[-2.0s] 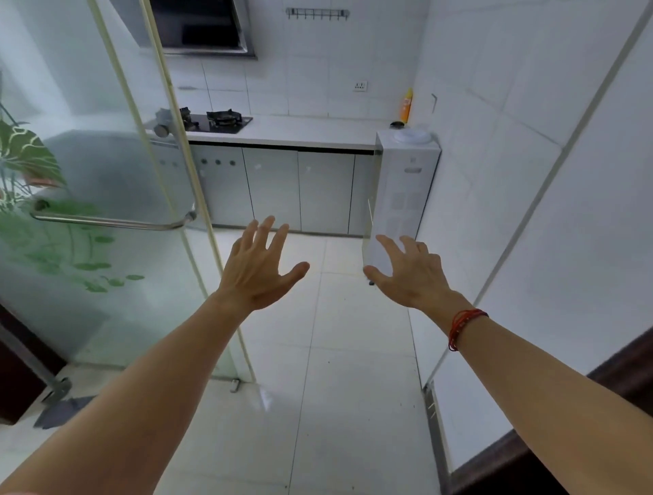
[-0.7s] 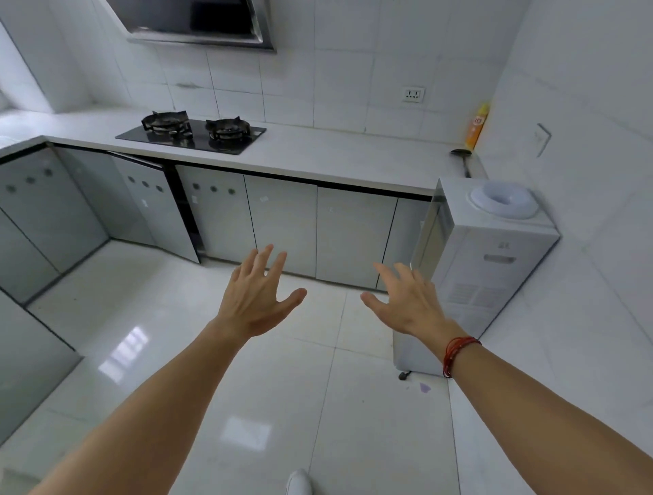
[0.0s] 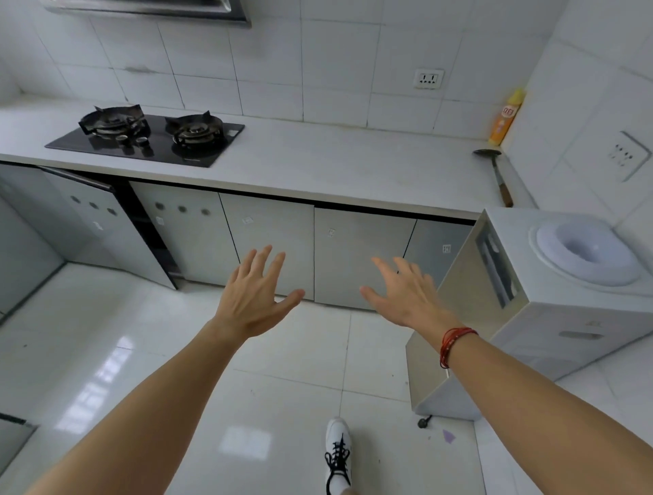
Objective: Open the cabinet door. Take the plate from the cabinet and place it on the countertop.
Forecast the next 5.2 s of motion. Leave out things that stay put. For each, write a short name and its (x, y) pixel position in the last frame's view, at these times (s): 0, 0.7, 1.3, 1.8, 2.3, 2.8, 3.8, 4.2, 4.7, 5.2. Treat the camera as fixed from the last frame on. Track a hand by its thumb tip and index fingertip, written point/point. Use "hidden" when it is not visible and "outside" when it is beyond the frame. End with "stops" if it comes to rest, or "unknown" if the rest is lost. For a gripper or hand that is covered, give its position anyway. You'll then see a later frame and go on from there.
gray cabinet door with black frame: (271, 240) (271, 240) (271, 240) (271, 240) (271, 240) (261, 241) (254, 239) (245, 245) (240, 252) (239, 249)
gray cabinet door with black frame: (355, 257) (355, 257) (355, 257) (355, 257) (355, 257) (372, 256) (376, 260) (383, 274) (393, 290) (393, 290)
left hand: (301, 288)/(280, 250) (309, 214)/(293, 198) (295, 199)/(286, 190) (299, 190)/(286, 187) (297, 188)/(296, 196) (300, 187)/(302, 189) (284, 214)/(283, 215) (263, 233)/(263, 231) (238, 246)/(232, 239) (234, 246)/(228, 238)
right hand: (365, 284)/(377, 255) (352, 219)/(362, 205) (337, 208)/(349, 199) (332, 199)/(345, 196) (330, 195)/(336, 205) (326, 196)/(325, 195) (329, 228)/(330, 228) (341, 249)/(344, 249) (381, 275)/(383, 268) (388, 275)/(390, 272)

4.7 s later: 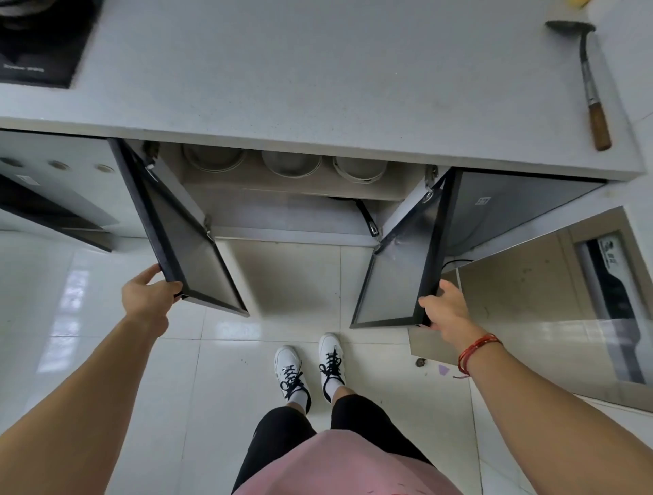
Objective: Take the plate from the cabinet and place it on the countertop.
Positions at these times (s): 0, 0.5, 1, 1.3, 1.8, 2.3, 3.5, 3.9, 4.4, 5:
gray cabinet door with black frame: (186, 237) (183, 238) (170, 247) (163, 249) (159, 256) (100, 255) stops
gray cabinet door with black frame: (408, 261) (409, 262) (411, 262) (411, 267) (422, 248) stops
left hand: (182, 288)/(165, 266) (174, 288)/(157, 267) (119, 314)/(135, 301) (135, 316)/(121, 303) (160, 319)/(135, 304) (199, 279)/(163, 249) (182, 204)/(127, 170) (161, 199)/(119, 170) (181, 187)/(153, 169) (205, 182)/(191, 178)
right hand: (422, 302)/(423, 287) (433, 302)/(433, 291) (437, 299)/(445, 290) (431, 302)/(451, 281) (407, 298)/(427, 271) (326, 250)/(341, 215) (266, 185)/(274, 142) (244, 185)/(256, 146) (232, 188)/(243, 157) (235, 183)/(251, 164)

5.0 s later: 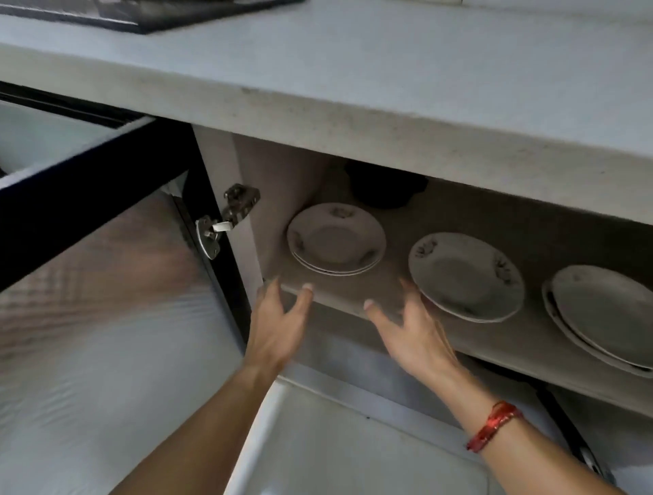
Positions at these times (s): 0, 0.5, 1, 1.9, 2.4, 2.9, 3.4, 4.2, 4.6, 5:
small white plate with blue and pink flowers: (337, 237) (335, 238) (336, 240) (373, 292) hidden hidden hidden outside outside outside
white plate with orange fruit pattern: (337, 272) (336, 272) (338, 273) (369, 389) (416, 396) hidden hidden hidden hidden hidden
left hand: (309, 283)/(283, 270) (299, 239)/(294, 245) (295, 240)/(291, 243) (287, 301)/(299, 291) (151, 341)/(216, 326) unknown
right hand: (365, 300)/(399, 271) (372, 246)/(370, 249) (371, 253)/(367, 247) (441, 325)/(431, 308) outside unknown

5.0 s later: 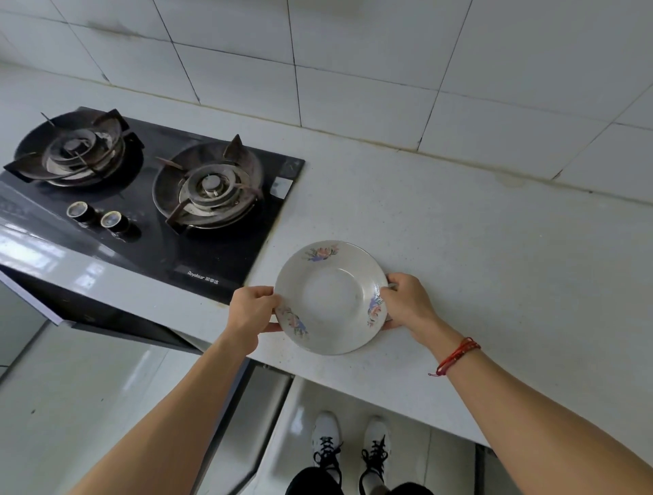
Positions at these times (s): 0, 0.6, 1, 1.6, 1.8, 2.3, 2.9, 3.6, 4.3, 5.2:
small white plate with blue and pink flowers: (332, 297) (329, 302) (329, 301) (330, 302) (334, 284) (352, 233) (356, 210) stops
left hand: (278, 301)/(289, 299) (277, 303)/(288, 298) (274, 298)/(279, 294) (270, 298)/(279, 294) (274, 282)/(284, 277) (293, 229)/(302, 223) (305, 203)/(313, 200) (308, 203)/(314, 200) (340, 214)/(320, 191) (363, 283)/(328, 233)
right hand: (387, 297)/(372, 291) (381, 300)/(370, 296) (379, 298)/(382, 286) (385, 302)/(387, 292) (390, 288)/(391, 277) (410, 238)/(407, 230) (405, 215)/(404, 205) (399, 220)/(398, 208) (398, 212)/(411, 195) (428, 267)/(441, 224)

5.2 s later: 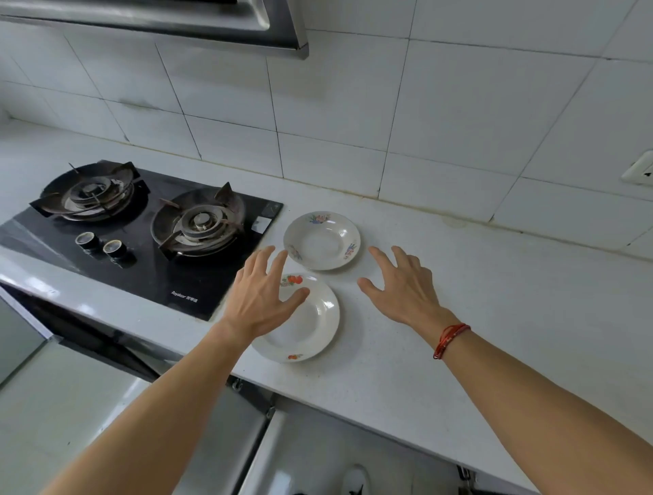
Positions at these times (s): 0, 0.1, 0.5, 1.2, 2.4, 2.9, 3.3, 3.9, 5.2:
white plate with pink flowers and green leaves: hidden hidden hidden (376, 415) (376, 415) (379, 392) (378, 393) (376, 426) outside
scalloped white plate with red characters: hidden hidden hidden hidden (376, 405) (376, 390) (375, 390) hidden hidden
left hand: (307, 287)/(283, 250) (308, 294)/(283, 255) (293, 364)/(279, 311) outside/(303, 431) (356, 391)/(350, 380) (357, 358)/(355, 355) (356, 360)/(357, 358) (353, 392)/(356, 389) outside
right hand: (362, 277)/(375, 246) (364, 280)/(377, 250) (368, 337)/(389, 298) outside/(475, 489) (394, 413)/(412, 392) (406, 376)/(409, 374) (406, 379)/(405, 373) (405, 406)/(405, 403) outside

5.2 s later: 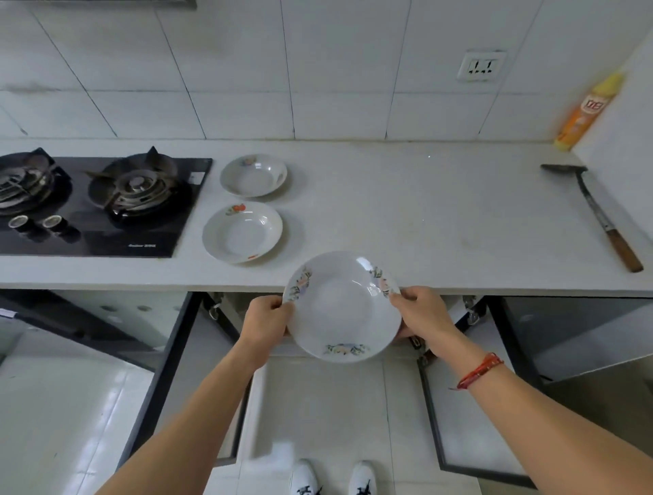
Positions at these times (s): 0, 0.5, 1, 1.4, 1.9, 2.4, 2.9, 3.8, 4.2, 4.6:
white plate with pink flowers and green leaves: (342, 306) (366, 268) (348, 213) (335, 199) (341, 198) (339, 199) (339, 199) (339, 165) (338, 138) (336, 138)
left hand: (290, 309)/(289, 322) (296, 278)/(310, 283) (298, 237)/(309, 241) (295, 232)/(301, 239) (300, 227)/(309, 231) (299, 229)/(308, 232) (294, 225)/(300, 225) (297, 203)/(304, 200) (297, 177)/(299, 175) (298, 173)/(303, 173)
right hand: (390, 298)/(386, 300) (401, 262)/(399, 266) (386, 228)/(383, 230) (375, 223)/(371, 223) (375, 221)/(372, 228) (373, 223)/(371, 232) (376, 220)/(379, 217) (382, 192)/(374, 189) (376, 164)/(369, 158) (370, 165)/(365, 162)

